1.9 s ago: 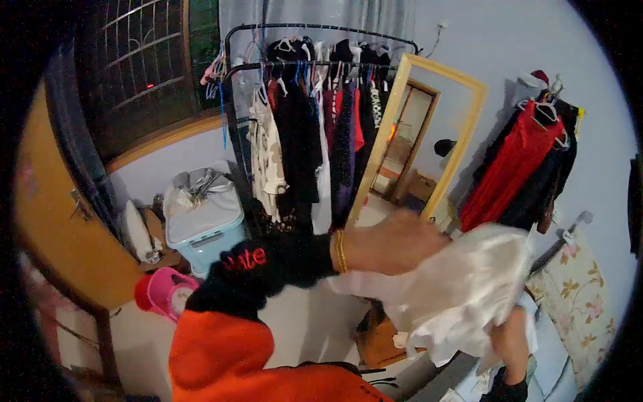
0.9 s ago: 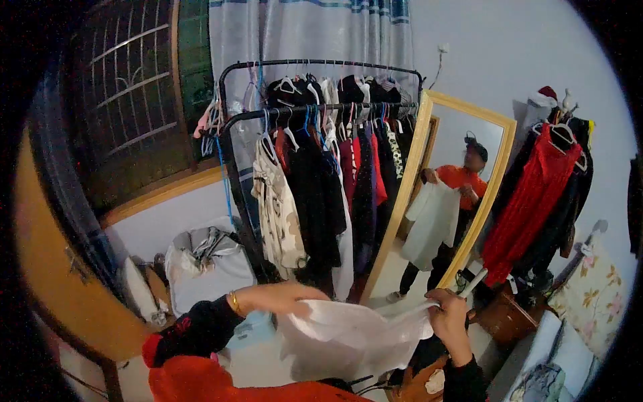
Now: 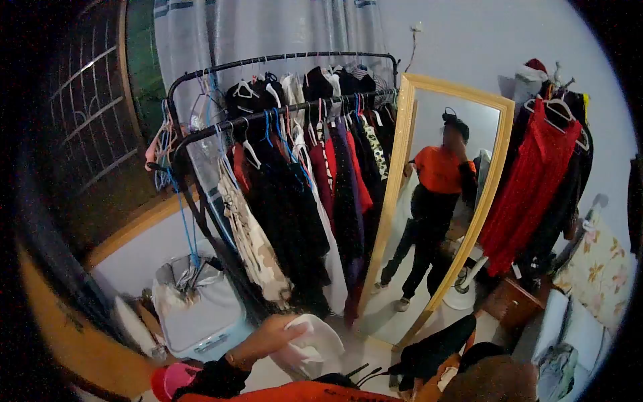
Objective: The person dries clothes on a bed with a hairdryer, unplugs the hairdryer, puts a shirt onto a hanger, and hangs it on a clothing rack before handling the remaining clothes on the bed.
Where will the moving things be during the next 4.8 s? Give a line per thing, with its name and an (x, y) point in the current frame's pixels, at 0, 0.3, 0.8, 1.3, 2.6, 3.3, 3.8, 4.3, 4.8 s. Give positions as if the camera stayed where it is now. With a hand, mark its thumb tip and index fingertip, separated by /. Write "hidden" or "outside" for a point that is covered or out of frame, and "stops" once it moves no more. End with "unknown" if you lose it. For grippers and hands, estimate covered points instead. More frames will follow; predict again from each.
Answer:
white skirt: (309, 347) (296, 337) (287, 331) (268, 335) (249, 326) (248, 313) (315, 360) outside hidden
white and grey hanger: hidden hidden hidden (214, 153) (226, 166) (329, 283) (402, 385) hidden hidden
left hand: (306, 327)/(310, 327) (283, 318)/(287, 320) (272, 318)/(279, 318) (257, 322)/(261, 323) (235, 311)/(241, 313) (241, 298)/(243, 302) (300, 358)/(301, 353) outside/(489, 396) unknown
right hand: outside/(407, 400) (383, 383)/(359, 365) (323, 331)/(331, 323) (248, 219)/(254, 202) (239, 192)/(243, 179) (346, 309)/(348, 310) (386, 398)/(394, 393) outside unknown

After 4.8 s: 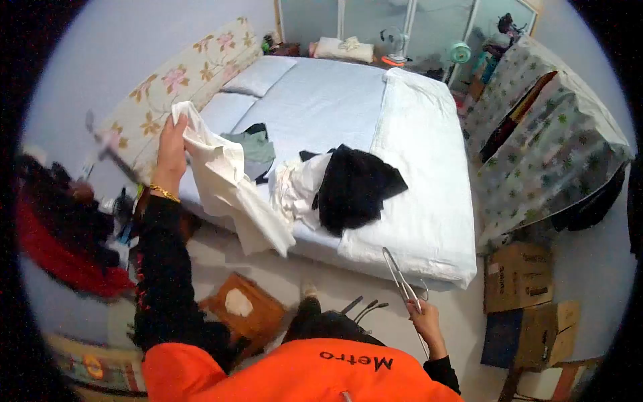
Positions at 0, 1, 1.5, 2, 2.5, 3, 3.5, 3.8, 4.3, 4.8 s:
white skirt: (229, 186) (270, 173) stops
white and grey hanger: (410, 296) (395, 156) (441, 72) (488, 81) (457, 80) (406, 69) (446, 59) (409, 56) (381, 62) (380, 66)
black long-sleeved top: (357, 189) (360, 178) (414, 150) (399, 67) (351, 84) (371, 90) (364, 101) (366, 102) (358, 129) (358, 132)
left hand: (184, 114)/(188, 108) (401, 173)/(401, 179) (369, 154)/(369, 146) (357, 1)/outside (362, 19)/(354, 31) (378, 14)/(370, 18) (292, 87)/(286, 76) (310, 78)/(314, 58) (349, 66)/(358, 63) (355, 82)/(357, 72)
right hand: (408, 306)/(408, 303) (403, 179)/(410, 178) (443, 111)/(443, 102) (480, 74)/(481, 72) (462, 97)/(456, 93) (417, 94)/(414, 89) (415, 61)/(418, 52) (385, 73)/(390, 57) (366, 95)/(368, 71) (360, 98)/(356, 76)

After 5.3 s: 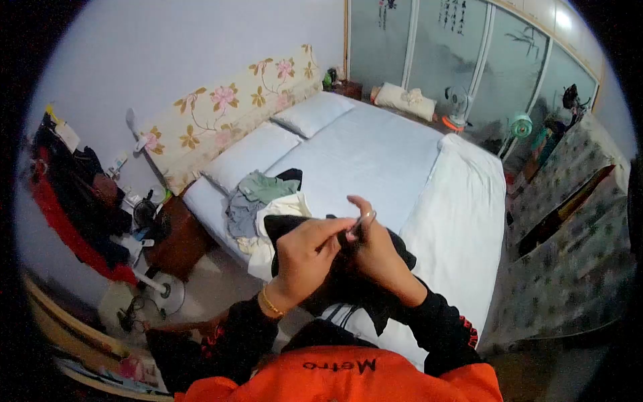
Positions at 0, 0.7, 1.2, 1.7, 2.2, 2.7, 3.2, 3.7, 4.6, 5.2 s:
white skirt: (276, 216) (276, 216) (276, 216) (276, 216) (276, 216) (276, 216) (276, 216) (276, 216) (276, 216) (265, 183)
white and grey hanger: (360, 225) (351, 248) (341, 262) (335, 242) (351, 242) (358, 209) (497, 39) (552, 48) (528, 114) (435, 220)
black long-sleeved top: (337, 276) (323, 280) (331, 280) (336, 273) (341, 257) (349, 245) (464, 121) (499, 116) (470, 192) (393, 231)
left hand: (335, 232)/(345, 217) (340, 235)/(351, 228) (322, 230)/(334, 217) (313, 206)/(313, 195) (291, 182)/(299, 181) (345, 162)/(351, 140) (268, 253)/(272, 251) (275, 282)/(279, 280) (314, 253)/(310, 246) (314, 225)/(304, 221)
right hand: (340, 238)/(350, 201) (327, 250)/(323, 236) (336, 232)/(323, 217) (341, 233)/(340, 213) (416, 232)/(413, 226) (387, 242)/(385, 232) (545, 96)/(545, 84) unknown

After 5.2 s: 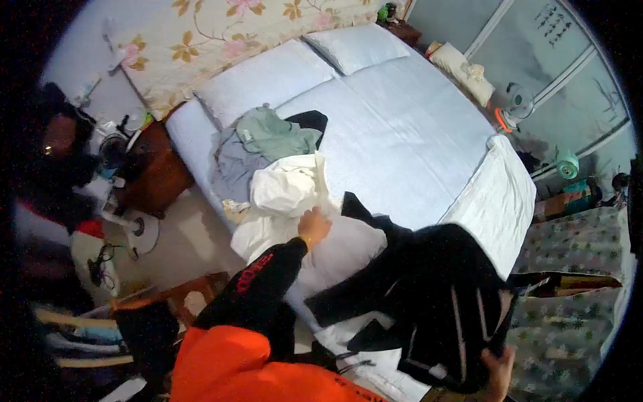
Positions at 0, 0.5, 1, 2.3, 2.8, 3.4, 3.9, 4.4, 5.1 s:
white skirt: (281, 206) (289, 210) (386, 252) (421, 361) (402, 353) (450, 341) (439, 348) (400, 348) (299, 280)
white and grey hanger: (494, 322) (426, 326) (382, 392) outside outside outside outside outside outside
black long-sleeved top: (442, 301) (391, 301) (391, 363) outside outside outside outside outside (408, 394)
left hand: (333, 224)/(321, 211) (298, 171)/(305, 172) (493, 264)/(498, 226) (446, 364)/(449, 321) (439, 323)/(450, 315) (445, 389)/(460, 356) (549, 377)/(547, 352) (401, 380)/(425, 348) (185, 376)/(230, 349)
right hand: (487, 350)/(495, 339) (440, 350)/(441, 338) (464, 365)/(462, 362) (465, 396)/(465, 394) (448, 400)/(448, 396) (445, 399)/(447, 389) (434, 383)/(444, 374) (420, 399)/(418, 392) (461, 396)/(461, 397)

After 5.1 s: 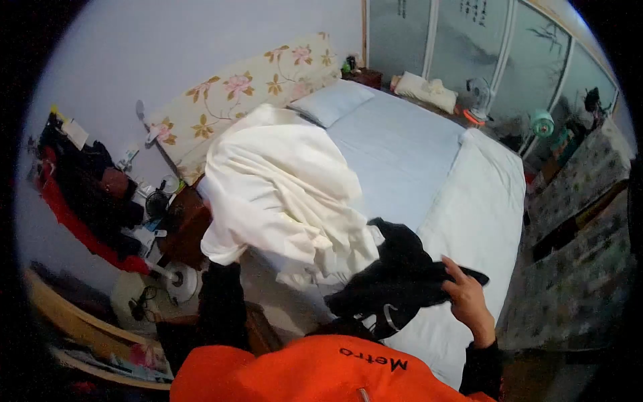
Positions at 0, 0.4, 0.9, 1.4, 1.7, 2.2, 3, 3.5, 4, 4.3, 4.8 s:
white skirt: (286, 196) (287, 203) (323, 231) (324, 257) (334, 256) (329, 264) (390, 294) (393, 296) (422, 265) (398, 256) (369, 290)
white and grey hanger: (397, 307) (416, 298) (432, 295) (426, 286) (422, 285) (425, 289) (383, 278) (388, 273) (351, 221) (339, 241) (346, 293)
black long-sleeved top: (392, 293) (396, 301) (410, 298) (418, 299) (425, 300) (426, 305) (425, 323) (426, 324) (396, 317) (465, 263) (317, 254)
left hand: (229, 193)/(250, 181) (244, 184)/(263, 174) (290, 198)/(314, 199) (286, 218)/(309, 216) (274, 203)/(306, 204) (296, 206)/(330, 213) (371, 265)/(385, 244) (377, 281)/(381, 273) (346, 227)/(346, 217) (359, 247)/(371, 233) (346, 288)/(357, 281)
right hand: (450, 292)/(448, 290) (457, 291)/(456, 288) (465, 301)/(464, 294) (461, 298)/(462, 289) (459, 297)/(458, 287) (459, 303)/(460, 293) (409, 297)/(416, 284) (430, 298)/(431, 286) (518, 288)/(513, 282) (465, 288)/(458, 286) (394, 303)/(386, 304)

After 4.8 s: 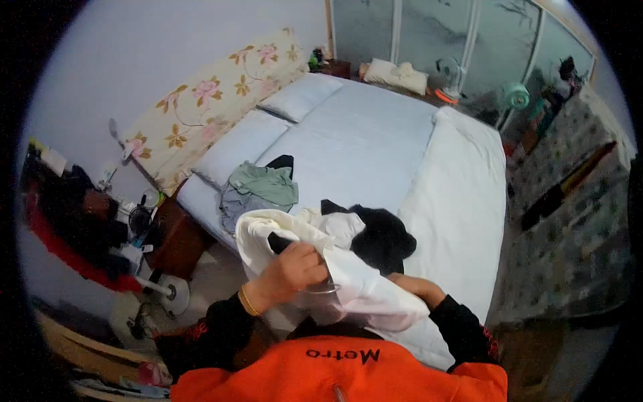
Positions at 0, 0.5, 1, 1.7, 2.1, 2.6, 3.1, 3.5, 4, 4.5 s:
white skirt: (347, 276) (352, 254) (338, 216) (317, 250) (350, 259) (349, 243) (336, 256) (336, 265) (320, 272) (342, 248)
white and grey hanger: (320, 281) (316, 247) (333, 227) (386, 254) (412, 246) (426, 253) (412, 262) (412, 271) (364, 281) (421, 266)
black long-sleeved top: (284, 244) (286, 250) (354, 268) (349, 246) (380, 313) (353, 307) (369, 317) (395, 293) (360, 281) (405, 264)
left hand: (319, 276)/(328, 267) (311, 259)/(317, 248) (347, 240)/(341, 229) (292, 231)/(281, 215) (323, 209)/(326, 179) (314, 252)/(316, 239) (257, 215)/(266, 209) (288, 264)/(288, 260) (334, 235)/(335, 226) (282, 226)/(280, 203)
right hand: (377, 288)/(369, 289) (404, 219)/(399, 214) (443, 252)/(447, 233) (375, 267)/(380, 239) (388, 263)/(388, 246) (399, 260)/(397, 250) (391, 271)/(386, 260) (391, 275)/(386, 255) (357, 284)/(348, 268) (407, 273)/(402, 249)

